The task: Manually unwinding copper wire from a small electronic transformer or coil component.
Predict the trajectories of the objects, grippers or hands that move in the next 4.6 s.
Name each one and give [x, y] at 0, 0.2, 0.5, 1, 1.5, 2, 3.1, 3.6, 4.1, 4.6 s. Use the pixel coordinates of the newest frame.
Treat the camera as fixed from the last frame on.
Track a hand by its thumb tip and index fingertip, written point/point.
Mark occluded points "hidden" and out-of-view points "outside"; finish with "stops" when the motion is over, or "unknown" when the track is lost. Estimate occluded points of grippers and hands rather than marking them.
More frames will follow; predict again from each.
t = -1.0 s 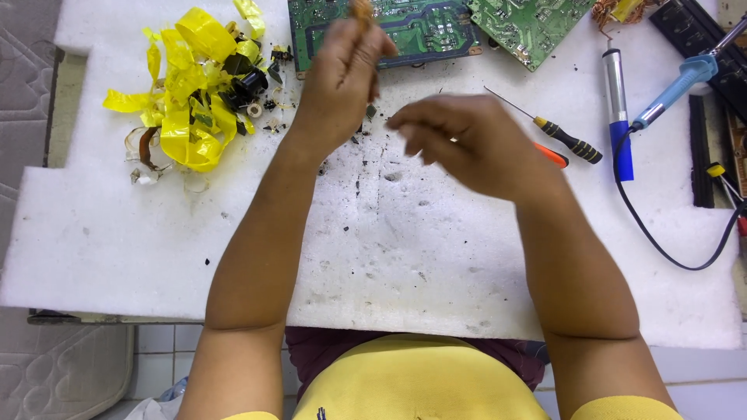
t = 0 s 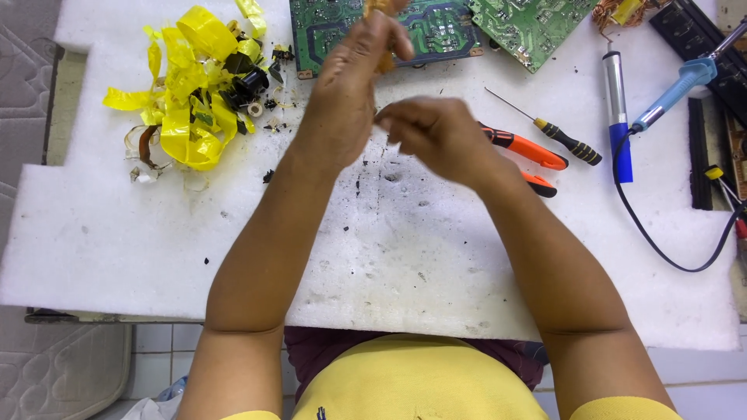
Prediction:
copper wire coil: [378, 21] [344, 7] [422, 56] [437, 54] [403, 28] [392, 34] [443, 88] [435, 71] [449, 85] [434, 73]
left hand: [375, 23]/[412, 29] [361, 15]/[387, 14] [419, 74]/[427, 111] [439, 80]/[448, 112] [416, 52]/[439, 71] [396, 42]/[414, 70] [448, 99]/[449, 66] [425, 75]/[425, 53] [439, 82]/[441, 58] [425, 58]/[426, 43]
right hand: [389, 127]/[376, 121] [376, 162]/[359, 152] [478, 65]/[465, 68] [448, 55]/[442, 24] [406, 112]/[397, 120] [426, 100]/[413, 94] [449, 86]/[444, 73] [453, 83]/[456, 64] [460, 77]/[456, 70] [449, 74]/[448, 67]

